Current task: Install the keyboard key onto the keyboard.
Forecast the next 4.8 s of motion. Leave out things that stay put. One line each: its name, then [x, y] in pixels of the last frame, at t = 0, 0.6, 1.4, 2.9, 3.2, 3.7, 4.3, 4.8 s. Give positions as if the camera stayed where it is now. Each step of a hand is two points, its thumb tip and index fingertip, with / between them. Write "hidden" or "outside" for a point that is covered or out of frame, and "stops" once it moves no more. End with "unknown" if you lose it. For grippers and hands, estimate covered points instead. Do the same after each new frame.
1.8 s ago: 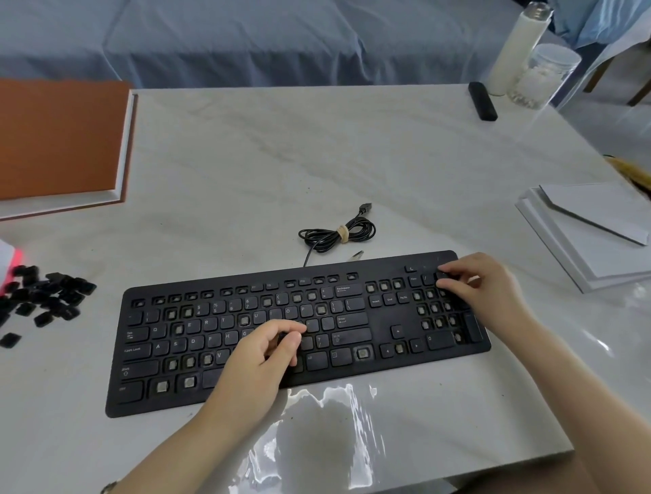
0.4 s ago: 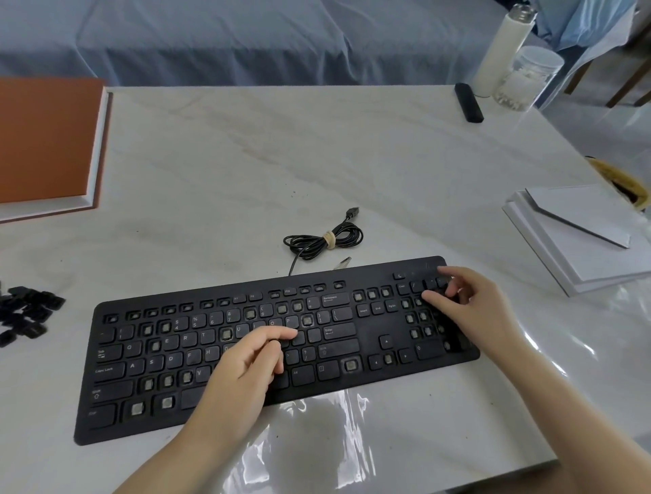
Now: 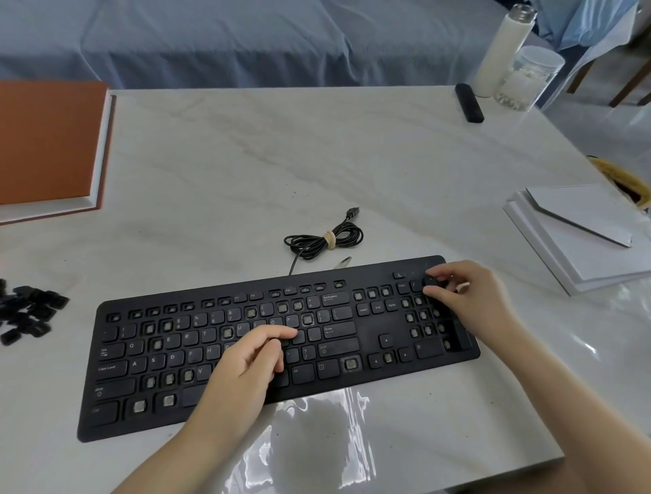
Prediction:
black keycap: hidden hidden hidden [295, 352] [324, 353] [273, 339] [264, 343] [258, 343]
black keycap: hidden hidden hidden [268, 364] [222, 365] [152, 367] [147, 392] [153, 391]
left hand: [271, 340]/[298, 334] [270, 340]/[298, 335] [280, 344]/[302, 339] [311, 363]/[305, 337] [256, 356]/[276, 332] [168, 363]/[158, 343] [178, 389]/[164, 366] [177, 394]/[165, 371]
right hand: [423, 285]/[422, 274] [432, 281]/[423, 271] [427, 284]/[421, 262] [298, 355]/[296, 338] [324, 356]/[317, 343] [267, 348]/[260, 331] [244, 346]/[239, 331] [258, 360]/[249, 343]

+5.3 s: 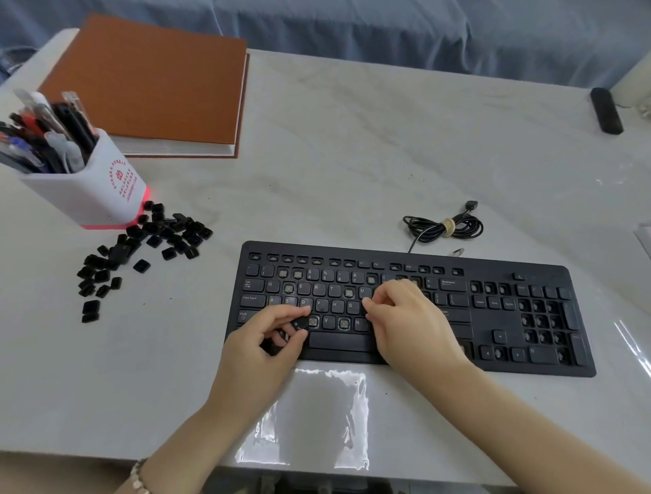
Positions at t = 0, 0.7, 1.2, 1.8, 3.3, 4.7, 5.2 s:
black keycap: [297, 325] [290, 294] [285, 274] [288, 274] [291, 273] [276, 274] hidden
left hand: [304, 333]/[314, 310] [269, 293]/[279, 274] [285, 279]/[296, 270] [293, 280]/[303, 264] [289, 275]/[302, 263] [280, 282]/[280, 301] [173, 271]/[173, 256]
right hand: [373, 317]/[375, 312] [377, 323]/[367, 306] [390, 255]/[391, 248] [392, 254]/[386, 253] [391, 253]/[385, 254] [384, 265]/[376, 252] [194, 256]/[182, 231]

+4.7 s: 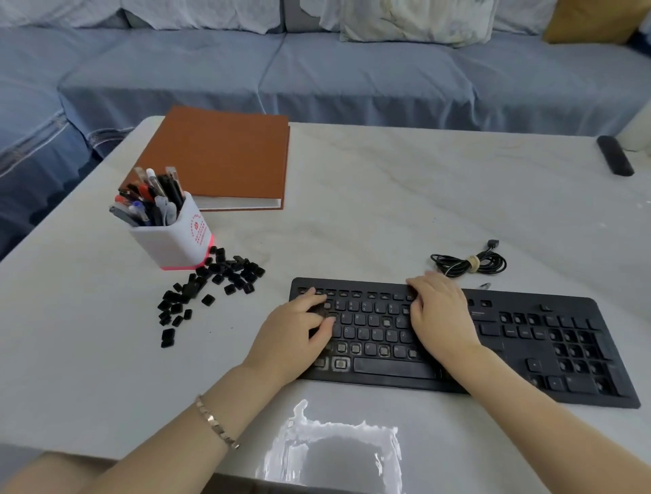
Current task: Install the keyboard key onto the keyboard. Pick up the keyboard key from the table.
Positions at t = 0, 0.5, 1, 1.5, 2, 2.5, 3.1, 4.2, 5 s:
black keycap: hidden [245, 287] [250, 300] [246, 302] [288, 323] [373, 334] [438, 348] [518, 316] [519, 318]
black keycap: hidden hidden [199, 300] [206, 320] hidden hidden hidden [406, 342] [392, 346]
left hand: [325, 310]/[323, 329] [232, 303]/[231, 290] [186, 298]/[203, 292] [204, 316]/[218, 305] [276, 315]/[305, 310] [359, 324]/[372, 332] [415, 337]/[426, 345] [400, 331]/[421, 332] [389, 339]/[409, 336]
right hand: [415, 297]/[406, 285] [252, 289]/[241, 268] [244, 299]/[241, 289] [242, 302]/[241, 297] [292, 332]/[269, 301] [369, 349]/[366, 329] [433, 358]/[425, 342] [510, 320]/[506, 307] [524, 325]/[517, 309]

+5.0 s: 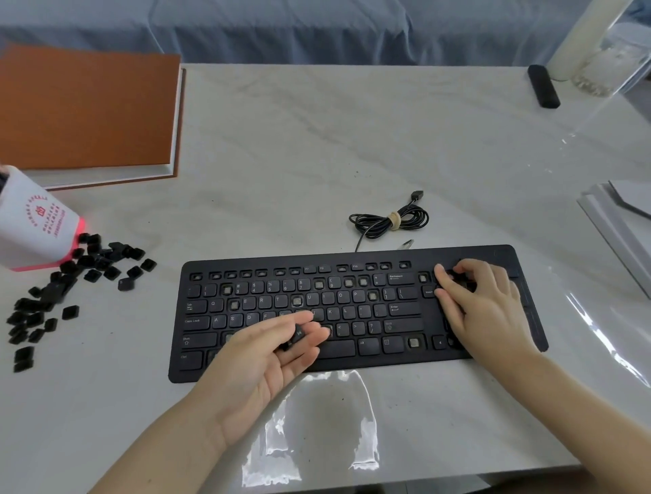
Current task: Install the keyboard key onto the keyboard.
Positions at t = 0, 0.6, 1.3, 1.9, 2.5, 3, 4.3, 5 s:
black keycap: [297, 332] [256, 318] [335, 304] [373, 327] [342, 330] [341, 329] hidden hidden
black keycap: [284, 345] hidden hidden hidden hidden hidden [273, 357] [450, 285]
left hand: [294, 324]/[317, 317] [252, 307]/[259, 300] [244, 304]/[253, 304] [224, 322]/[237, 321] [207, 326]/[232, 321] [224, 330]/[234, 325] [284, 351]/[303, 320] [326, 304]/[315, 276]
right hand: [445, 286]/[440, 267] [295, 314]/[293, 309] [331, 301]/[328, 297] [365, 337]/[367, 321] [321, 331]/[316, 317] [324, 329]/[324, 322] [286, 348]/[288, 321] [438, 288]/[446, 270]

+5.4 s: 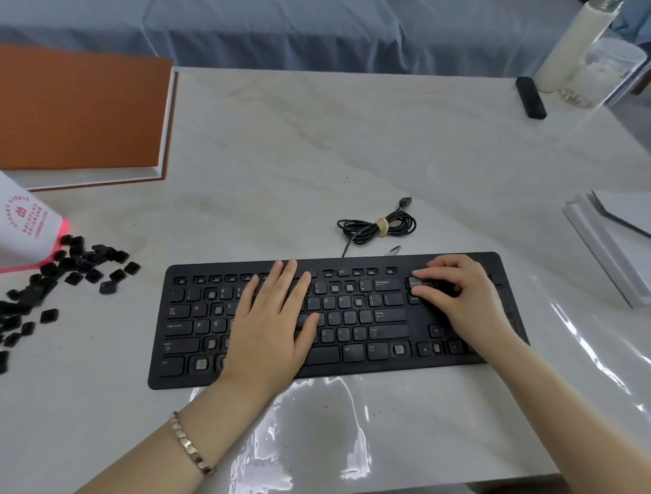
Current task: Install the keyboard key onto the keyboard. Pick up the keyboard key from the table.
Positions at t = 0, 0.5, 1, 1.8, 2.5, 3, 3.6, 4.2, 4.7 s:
black keycap: [49, 316] [49, 316] [49, 316] [49, 316] [38, 318] [29, 320] [77, 334] [279, 329] [349, 307]
black keycap: [108, 287] [108, 287] [108, 287] [108, 287] [106, 286] [136, 291] [152, 308] hidden hidden
left hand: [315, 300]/[304, 279] [311, 307]/[303, 276] [311, 308]/[303, 277] [153, 319]/[158, 298] [35, 309]/[46, 293] [13, 323]/[28, 307] [77, 340]/[82, 319] [275, 337]/[278, 320] [309, 306]/[317, 286]
right hand: [408, 286]/[408, 272] [406, 285]/[406, 268] [401, 295]/[411, 278] [225, 302]/[229, 304] [111, 280]/[95, 273] [153, 297]/[137, 298] [161, 300]/[128, 299] [276, 337]/[275, 325] [342, 315]/[346, 309]

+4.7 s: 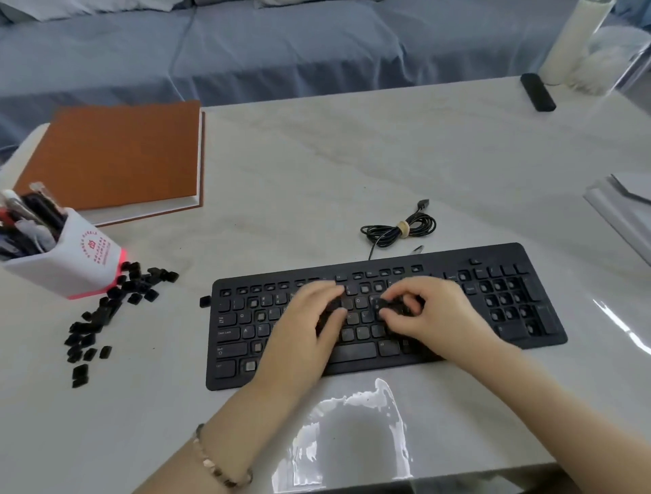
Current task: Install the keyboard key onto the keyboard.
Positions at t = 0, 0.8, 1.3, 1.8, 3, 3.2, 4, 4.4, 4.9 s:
black keycap: [382, 304] [377, 284] [376, 286] [379, 285] [379, 285] [379, 285] [379, 285] hidden hidden
black keycap: hidden hidden hidden hidden [406, 279] [413, 281] [415, 308] [361, 307] [321, 337]
black keycap: hidden hidden hidden [433, 294] [427, 302] [437, 311] hidden hidden hidden
left hand: [345, 305]/[350, 287] [341, 307]/[344, 282] [350, 310]/[361, 283] [355, 313]/[367, 284] [349, 307]/[355, 289] [350, 308]/[355, 288] [336, 311]/[341, 285] [230, 326]/[234, 294] [229, 328]/[235, 297]
right hand: [376, 312]/[380, 305] [364, 284]/[360, 275] [362, 280]/[361, 273] [417, 283]/[400, 268] [413, 263]/[416, 284] [418, 268]/[419, 288] [399, 307]/[394, 293] [347, 315]/[345, 299] [315, 342]/[308, 325]

